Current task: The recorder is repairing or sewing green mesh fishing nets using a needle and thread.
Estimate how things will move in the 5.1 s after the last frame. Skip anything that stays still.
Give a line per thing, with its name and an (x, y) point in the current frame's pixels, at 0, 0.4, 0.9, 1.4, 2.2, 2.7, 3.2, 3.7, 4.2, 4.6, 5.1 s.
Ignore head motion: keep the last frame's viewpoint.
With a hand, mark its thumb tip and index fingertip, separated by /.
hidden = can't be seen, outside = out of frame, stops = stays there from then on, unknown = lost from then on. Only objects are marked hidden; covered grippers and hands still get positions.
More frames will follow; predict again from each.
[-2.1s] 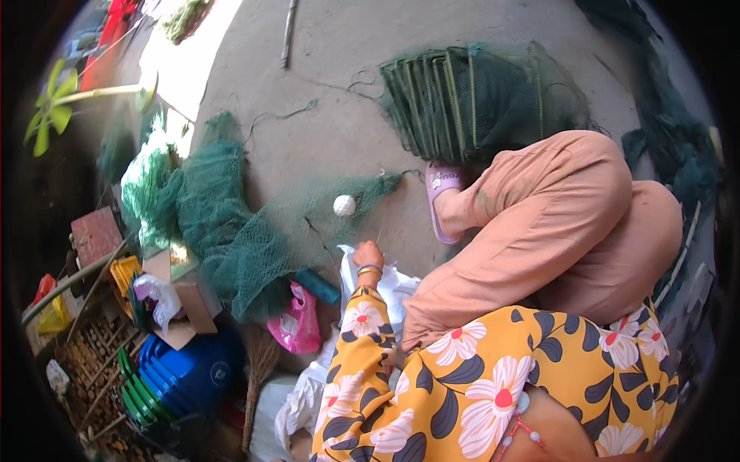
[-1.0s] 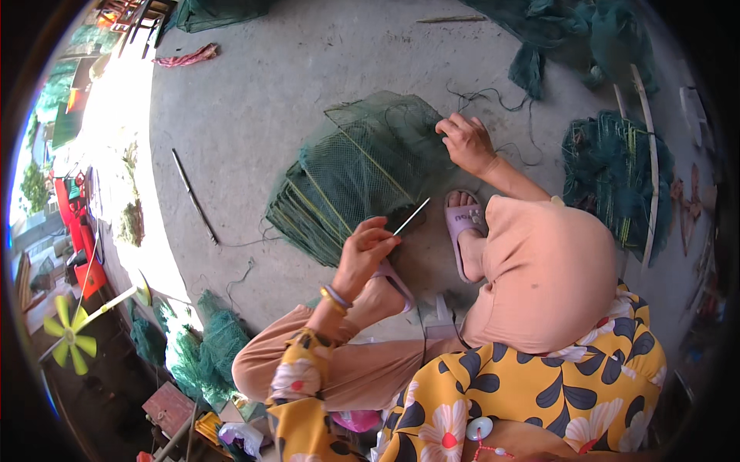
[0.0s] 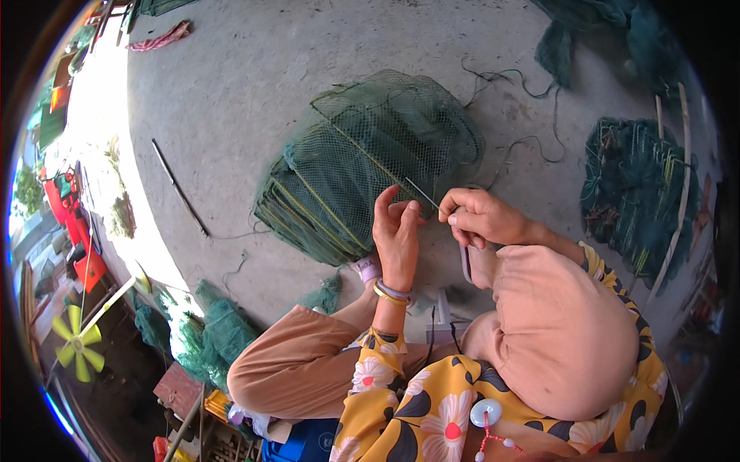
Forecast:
metal sewing needle with thread: (425, 196) (423, 197) (417, 194) (418, 195) (416, 182) (423, 157) (438, 105) (440, 62) (503, 87) (492, 127) (472, 203)
green mesh folding net trap: (365, 167) (365, 167) (365, 167) (365, 167) (365, 167) (365, 167) (365, 167) (349, 172) (345, 175) (339, 181) (348, 176)
left hand: (414, 204)/(398, 188) (409, 205)/(395, 189) (410, 206)/(397, 191) (408, 206)/(384, 183) (416, 206)/(405, 179) (413, 194)/(403, 171) (406, 184)/(394, 169) (424, 176)/(423, 169) (415, 172)/(414, 165) (398, 170)/(397, 171) (422, 169)/(426, 169)
right hand: (453, 220)/(446, 222) (449, 216)/(444, 221) (443, 214)/(438, 218) (443, 213)/(441, 212) (436, 195)/(433, 189) (404, 163)/(407, 162) (436, 115)/(438, 124) (432, 106)/(445, 118) (486, 105)/(487, 121) (505, 175)/(493, 189) (476, 233)/(481, 233)

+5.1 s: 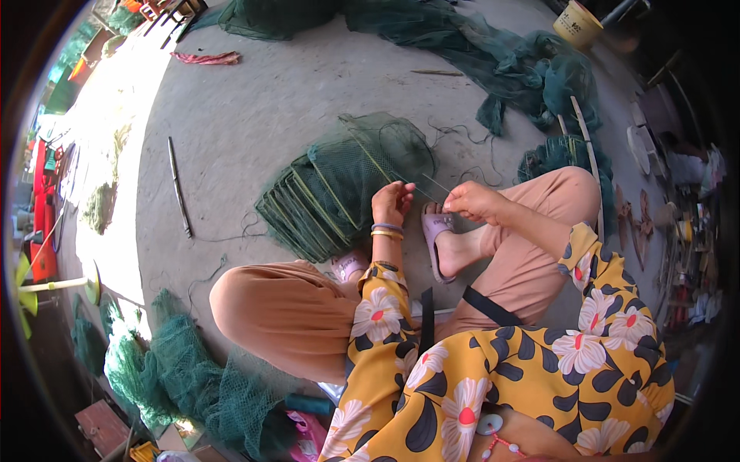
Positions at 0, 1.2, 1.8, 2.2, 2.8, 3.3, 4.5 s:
metal sewing needle with thread: (438, 185) (400, 164) (362, 176) (361, 182) (365, 182) (368, 182) hidden
left hand: (399, 181)/(402, 182) (379, 186)/(381, 188) (367, 190)/(365, 191) (365, 195)/(364, 195) (371, 193)/(370, 194) (376, 191)/(378, 193) (378, 190)/(381, 190)
right hand: (444, 207)/(447, 210) (391, 182)/(390, 184) (368, 186)/(368, 190) (370, 192)/(371, 196) (378, 190)/(378, 191) (382, 187)/(384, 187) (393, 188)/(397, 190)

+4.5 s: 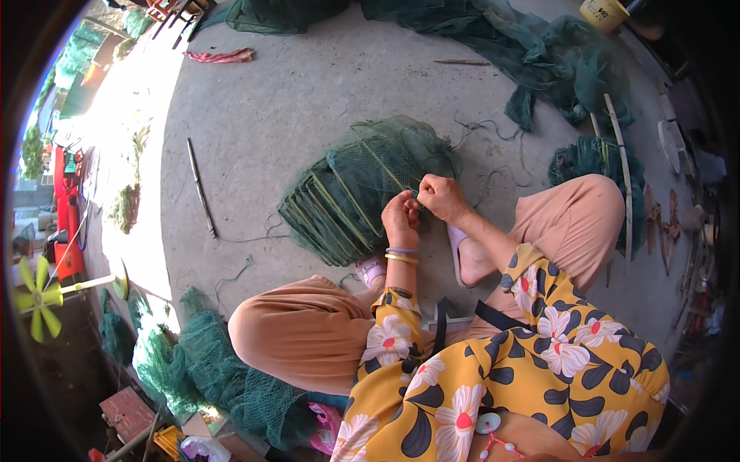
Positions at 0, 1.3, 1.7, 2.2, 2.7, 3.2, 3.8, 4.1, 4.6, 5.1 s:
metal sewing needle with thread: hidden (414, 166) (430, 165) (431, 175) (435, 168) (439, 180) stops
left hand: (405, 192)/(408, 191) (439, 215)/(436, 214) (462, 225)/(462, 217) (428, 178)/(425, 170) (427, 177)/(425, 172) (424, 175)/(422, 173) (421, 175)/(418, 174) stops
right hand: (421, 190)/(424, 192) (409, 185)/(409, 190) (427, 180)/(427, 182) (439, 175)/(438, 175) (441, 164)/(442, 166) (451, 186)/(448, 188) (452, 189)/(450, 190) (447, 189)/(445, 189) stops

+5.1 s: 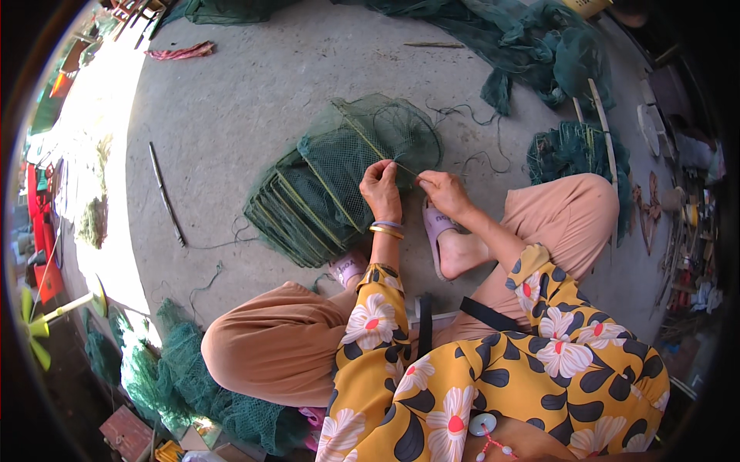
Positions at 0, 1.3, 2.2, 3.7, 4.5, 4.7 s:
left hand: (391, 163)/(390, 163) (402, 161)/(399, 162) (406, 163)/(403, 163) (413, 169)/(408, 169) (410, 172)/(398, 164) (410, 175)/(399, 166)
right hand: (420, 182)/(418, 182) (415, 162)/(416, 161) (415, 137)/(417, 124) (433, 231)/(449, 246) (458, 193)/(454, 180) (434, 190)/(425, 188)

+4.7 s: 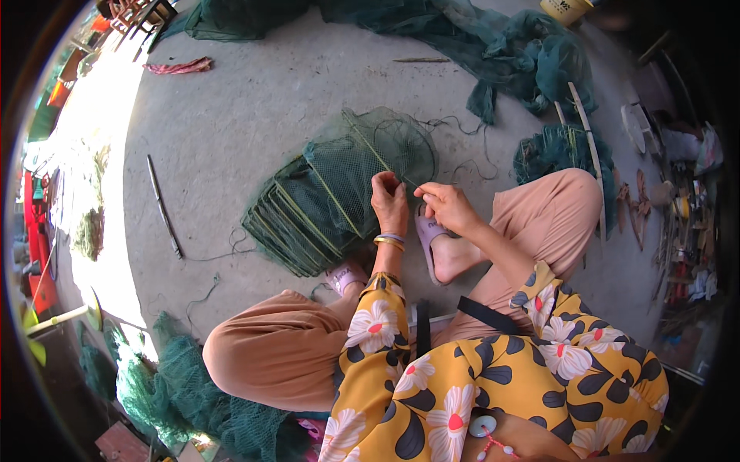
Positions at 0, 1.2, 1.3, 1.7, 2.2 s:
right hand: (426, 197)/(417, 195) (412, 189)/(409, 189) (411, 188)/(409, 186) (420, 190)/(416, 176) (400, 171)/(401, 159)

